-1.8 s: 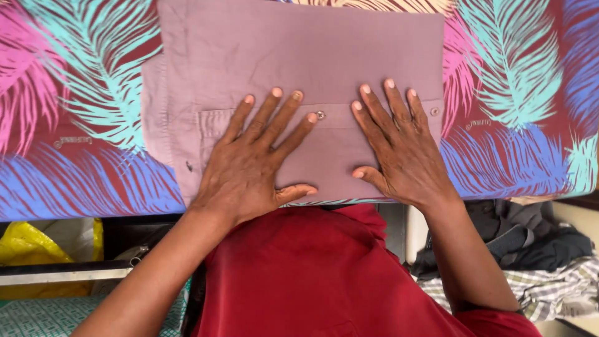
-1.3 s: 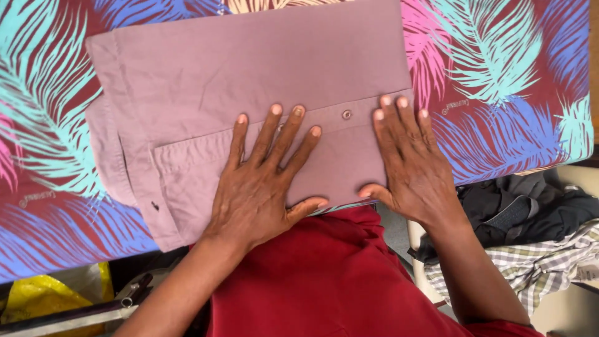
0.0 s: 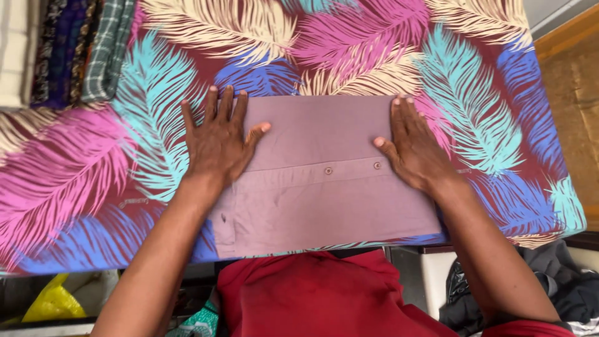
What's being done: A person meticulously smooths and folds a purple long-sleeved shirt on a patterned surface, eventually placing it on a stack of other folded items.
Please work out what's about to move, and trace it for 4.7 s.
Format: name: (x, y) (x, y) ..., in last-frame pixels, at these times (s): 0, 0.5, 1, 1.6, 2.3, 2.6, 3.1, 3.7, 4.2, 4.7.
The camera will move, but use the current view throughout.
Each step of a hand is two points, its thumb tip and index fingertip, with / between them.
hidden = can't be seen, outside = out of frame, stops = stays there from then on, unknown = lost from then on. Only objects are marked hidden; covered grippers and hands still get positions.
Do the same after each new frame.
purple button-up shirt: (320, 175) (320, 173) (323, 79) (285, 152) (288, 158) stops
left hand: (268, 124)/(246, 95) (265, 134)/(253, 107) unknown
right hand: (372, 138)/(392, 104) (390, 114)/(394, 100) (465, 42)/(475, 43) (395, 196)/(390, 204) (334, 214)/(330, 180) (310, 220)/(310, 167) (321, 225)/(313, 174) (318, 139)/(323, 97) (352, 114)/(347, 90) (353, 115)/(342, 90)

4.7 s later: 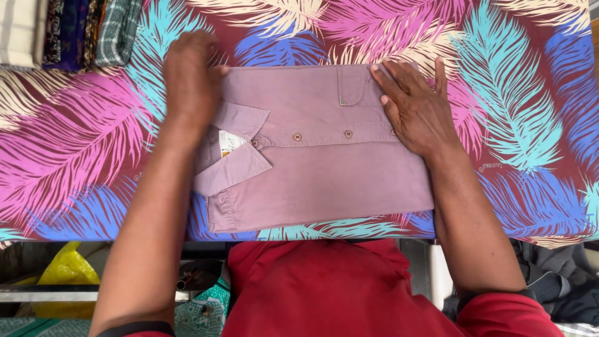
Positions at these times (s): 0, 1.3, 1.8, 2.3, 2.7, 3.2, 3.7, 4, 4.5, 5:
purple button-up shirt: (314, 145) (303, 149) (283, 112) (258, 130) (258, 130) (258, 130) (258, 130) (258, 130) (264, 131) (267, 120)
left hand: (234, 73)/(224, 47) (275, 223)/(299, 196) (179, 180)/(204, 160) (228, 107)/(209, 65) (282, 145)/(238, 96) (316, 213)/(292, 137) (287, 225)/(285, 155) (198, 109)/(170, 67) (203, 117)/(123, 45) (159, 80)/(86, 8)
right hand: (383, 97)/(374, 69) (273, 109)/(262, 66) (320, 57)/(325, 33) (271, 115)/(266, 64) (277, 103)/(283, 60) (295, 158)/(286, 109) (312, 192)/(299, 134) (286, 70)/(299, 26) (263, 60)/(280, 37) (288, 40)/outside

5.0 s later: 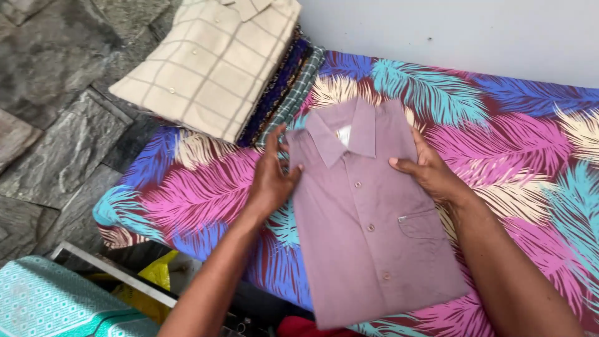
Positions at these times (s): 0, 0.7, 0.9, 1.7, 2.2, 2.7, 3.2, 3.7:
purple button-up shirt: (370, 213) (361, 196) (355, 202) (199, 41) (190, 55) (186, 60) (196, 60) (207, 62)
left hand: (301, 167)/(281, 123) (318, 195)/(315, 148) (309, 184)/(314, 137) (161, 49)/(131, 37) (136, 87)/(104, 70) (130, 81)/(105, 64) (139, 89)/(125, 90) (177, 66)/(142, 39)
right hand: (393, 161)/(405, 122) (384, 171)/(386, 140) (380, 172)/(384, 137) (241, 55)/(277, 33) (239, 69)/(268, 17) (234, 74)/(262, 29) (236, 80)/(266, 41) (274, 25)/(281, 0)

